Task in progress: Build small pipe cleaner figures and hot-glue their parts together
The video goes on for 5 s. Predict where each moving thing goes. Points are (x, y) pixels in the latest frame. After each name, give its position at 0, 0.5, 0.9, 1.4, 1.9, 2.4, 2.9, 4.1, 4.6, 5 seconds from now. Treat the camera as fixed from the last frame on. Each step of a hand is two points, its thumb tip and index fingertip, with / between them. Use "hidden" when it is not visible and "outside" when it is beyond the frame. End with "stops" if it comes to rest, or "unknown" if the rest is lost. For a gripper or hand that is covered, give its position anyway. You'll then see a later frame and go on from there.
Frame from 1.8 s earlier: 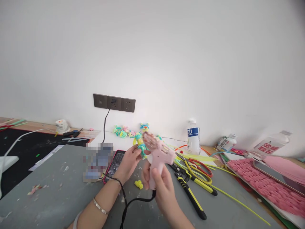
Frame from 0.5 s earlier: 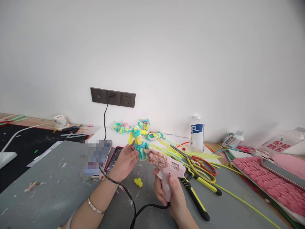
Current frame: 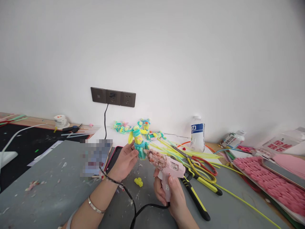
pink hot glue gun: (168, 169) (170, 169) (173, 167) (172, 168) (173, 168) (170, 169) (168, 170) (95, 169) (44, 189) (49, 192)
left hand: (138, 150)/(137, 142) (137, 149)/(137, 142) (138, 151)/(137, 138) (138, 150)/(136, 135) (138, 149)/(136, 134) (139, 151)/(138, 146) (138, 150)/(137, 142) (145, 149)/(141, 143) (142, 146)/(136, 151) (140, 144)/(135, 148)
right hand: (170, 175)/(154, 177) (171, 176)/(155, 177) (174, 175)/(157, 173) (172, 174)/(157, 175) (173, 175)/(158, 176) (170, 178)/(156, 179) (169, 178)/(155, 180) (89, 196)/(100, 161) (47, 208)/(59, 174) (118, 184)/(115, 189)

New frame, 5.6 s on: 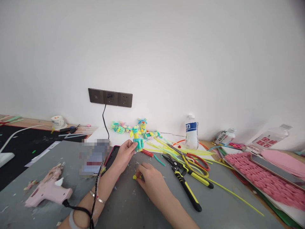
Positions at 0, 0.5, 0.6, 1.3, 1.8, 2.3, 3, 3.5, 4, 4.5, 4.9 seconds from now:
teal and yellow pipe cleaner figure: (137, 139) (138, 139) (138, 139) (142, 141) (142, 142) (141, 144) (141, 143) (139, 142) (137, 142) (138, 141) (136, 140)
small yellow pipe cleaner bow: (135, 177) (138, 179) (138, 182) (154, 142) (146, 142) (144, 144) (143, 144) (141, 146) (138, 146) stops
left hand: (139, 143)/(130, 148) (137, 142)/(130, 148) (136, 141)/(130, 148) (138, 142)/(136, 146) (138, 142)/(139, 141) (138, 143)/(138, 142) (138, 144)/(139, 141) (142, 146)/(141, 140) (139, 144)/(139, 140) (138, 146)/(141, 141) (137, 145)/(138, 139)
right hand: (142, 179)/(137, 177) (141, 181)/(137, 181) (141, 181)/(137, 183) (153, 141)/(156, 144) (144, 141)/(150, 145) (142, 144)/(147, 146) (141, 143)/(147, 144) (141, 145)/(144, 145) (138, 140)/(141, 143) (145, 134)/(152, 139) (150, 126)/(160, 135)

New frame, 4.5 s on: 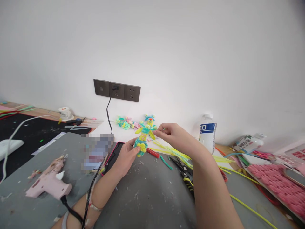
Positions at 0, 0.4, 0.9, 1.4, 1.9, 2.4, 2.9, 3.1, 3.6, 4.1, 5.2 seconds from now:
teal and yellow pipe cleaner figure: (143, 140) (141, 138) (138, 136) (144, 139) (148, 140) (149, 142) (150, 144) (150, 144) (147, 141) (149, 145) (146, 157)
small yellow pipe cleaner bow: (142, 147) (141, 145) (139, 142) (145, 147) (147, 149) (149, 151) (149, 152) (149, 152) (148, 149) (151, 150) (150, 159)
left hand: (143, 146)/(146, 140) (142, 144)/(144, 137) (139, 141)/(140, 132) (143, 146)/(144, 135) (146, 149)/(148, 139) (147, 150)/(146, 142) (147, 151)/(146, 143) (146, 152)/(145, 142) (148, 148)/(144, 141) (147, 147)/(146, 141) (147, 144)/(146, 149)
right hand: (152, 132)/(160, 139) (158, 124)/(169, 135) (149, 137)/(147, 138) (146, 148)/(146, 143) (147, 151)/(150, 143) (149, 154)/(151, 144) (148, 155)/(149, 143) (148, 156)/(149, 144) (148, 153)/(146, 141) (152, 145)/(145, 144) (152, 148)/(146, 150)

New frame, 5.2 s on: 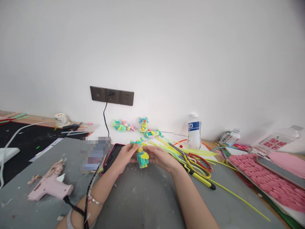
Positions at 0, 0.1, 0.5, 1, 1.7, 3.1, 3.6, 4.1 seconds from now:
teal and yellow pipe cleaner figure: (142, 155) (140, 156) (142, 158) (147, 171) (143, 169) stops
small yellow pipe cleaner bow: (145, 156) (143, 156) (146, 159) (152, 172) (145, 167) stops
black and yellow pliers: (186, 172) (186, 172) (186, 172) (186, 172) (186, 172) (186, 172) (191, 197) hidden
pale yellow pipe cleaner piece: hidden hidden hidden hidden (150, 149) (153, 154) stops
left hand: (142, 143)/(141, 148) (142, 144)/(141, 149) (144, 148)/(142, 152) (149, 160)/(145, 164) (140, 147)/(134, 158) (140, 150)/(141, 152) (140, 151)/(139, 155) (141, 151)/(139, 155)
right hand: (147, 147)/(141, 149) (147, 146)/(142, 150) (155, 142)/(154, 150) (161, 148)/(157, 144) (157, 144)/(156, 149) (184, 186)/(193, 176) (202, 214)/(194, 189) (197, 213)/(194, 210)

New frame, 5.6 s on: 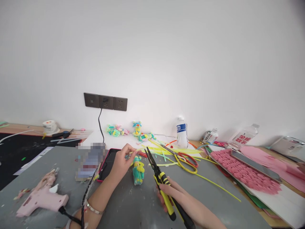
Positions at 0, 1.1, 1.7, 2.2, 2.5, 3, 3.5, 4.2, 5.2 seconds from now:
black and yellow pliers: (160, 177) (159, 184) (168, 185) (168, 166) (169, 160) stops
pale yellow pipe cleaner piece: (142, 151) (148, 156) (147, 162) (142, 154) (143, 154) (141, 156) (143, 160) (140, 155) (140, 155)
left hand: (137, 151)/(135, 154) (143, 159)/(142, 164) (145, 162)/(147, 163) (139, 154)/(140, 156) (139, 155)/(138, 157) (139, 154)/(138, 158) (145, 159)/(142, 164) (142, 153)/(138, 161) (141, 155)/(138, 160)
right hand: (159, 182)/(161, 192) (155, 189)/(154, 186) (163, 191)/(167, 201) (168, 171)/(172, 165) (152, 160)/(153, 150) (143, 148)/(141, 155) (142, 153)/(141, 158) (143, 152)/(142, 155) (144, 152)/(147, 158)

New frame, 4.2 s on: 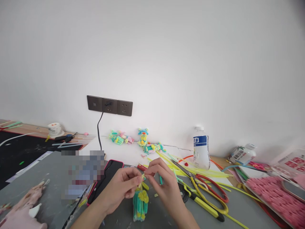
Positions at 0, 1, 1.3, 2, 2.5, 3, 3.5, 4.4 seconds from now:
pale yellow pipe cleaner piece: (143, 176) (143, 175) (141, 174) (141, 176) (142, 170) (141, 170) (143, 175) (146, 178)
left hand: (145, 175)/(140, 183) (144, 176)/(139, 183) (142, 174)/(139, 181) (136, 174)/(139, 179) (138, 172)/(140, 174) (140, 173)/(141, 177) (143, 174)/(142, 184) (144, 178)/(145, 188)
right hand: (147, 173)/(146, 177) (148, 172)/(152, 182) (145, 174)/(149, 184) (146, 178)/(150, 188) (148, 172)/(147, 177) (146, 173)/(146, 179) (145, 177)/(147, 180) (147, 171)/(147, 177)

